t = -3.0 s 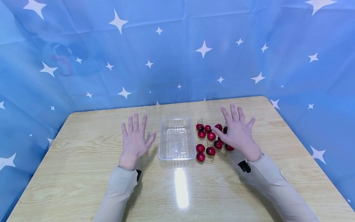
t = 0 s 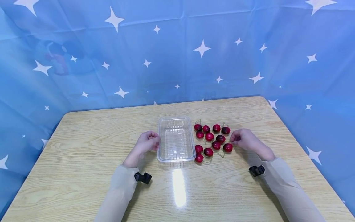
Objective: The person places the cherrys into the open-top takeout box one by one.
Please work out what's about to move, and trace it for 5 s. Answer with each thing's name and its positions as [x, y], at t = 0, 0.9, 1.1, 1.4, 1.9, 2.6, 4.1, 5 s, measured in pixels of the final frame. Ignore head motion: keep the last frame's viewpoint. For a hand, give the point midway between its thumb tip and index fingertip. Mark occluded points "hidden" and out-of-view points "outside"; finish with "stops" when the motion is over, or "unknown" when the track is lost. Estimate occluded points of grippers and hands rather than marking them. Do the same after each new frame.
pair of red cherries joined at the stems: [224, 144] [224, 141] [224, 139] [222, 136] [215, 133] [205, 130] [182, 127] [169, 135]
right hand: [236, 143] [238, 141] [237, 139] [235, 137] [229, 134] [219, 130] [196, 128] [182, 135]

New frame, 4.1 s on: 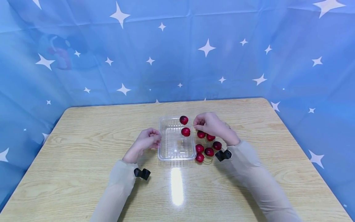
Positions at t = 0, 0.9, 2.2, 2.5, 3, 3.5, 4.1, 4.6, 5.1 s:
pair of red cherries joined at the stems: [185, 126] [171, 133] stops
right hand: [199, 127] [184, 134] [183, 130] [187, 127] [198, 122] [205, 119] [216, 116] [224, 116] [229, 119]

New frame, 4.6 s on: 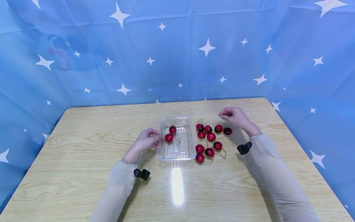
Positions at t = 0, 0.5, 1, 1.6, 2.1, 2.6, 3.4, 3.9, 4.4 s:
pair of red cherries joined at the stems: [223, 130] [223, 130] [223, 130] [223, 129] [219, 125] [218, 122] [217, 120] [212, 119] [207, 119]
right hand: [225, 116] [230, 119] [231, 123] [232, 125] [233, 127] [231, 127] [229, 126] [225, 125] [220, 124]

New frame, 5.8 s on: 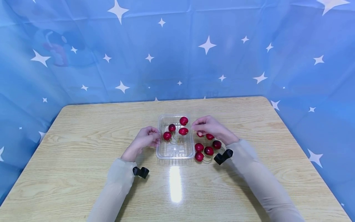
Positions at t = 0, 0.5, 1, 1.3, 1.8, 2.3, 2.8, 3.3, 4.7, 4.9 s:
right hand: [197, 128] [193, 129] [193, 129] [193, 127] [206, 123] [216, 128] [223, 136] [228, 142] [229, 149] [229, 147]

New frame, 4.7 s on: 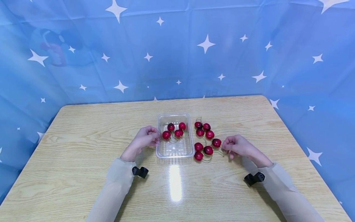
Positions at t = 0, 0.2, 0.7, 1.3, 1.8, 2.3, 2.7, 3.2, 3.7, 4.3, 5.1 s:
pair of red cherries joined at the stems: [212, 147] [213, 145] [213, 145] [213, 142] [210, 140] [204, 137] [194, 137] [184, 137] [176, 139] [171, 142] [167, 147]
right hand: [228, 148] [228, 146] [228, 143] [227, 141] [224, 137] [218, 135] [208, 133] [198, 133] [188, 134] [181, 138] [177, 141]

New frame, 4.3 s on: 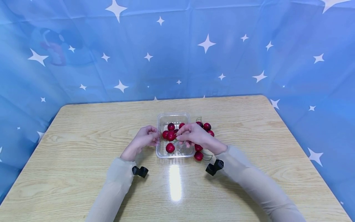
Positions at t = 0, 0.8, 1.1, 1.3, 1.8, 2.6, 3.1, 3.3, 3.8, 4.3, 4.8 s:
pair of red cherries joined at the stems: [171, 142] [168, 147] stops
right hand: [181, 138] [177, 140] [179, 140] [182, 138] [192, 134] [205, 135] [211, 137] [213, 139] [217, 145] [216, 151] [214, 156]

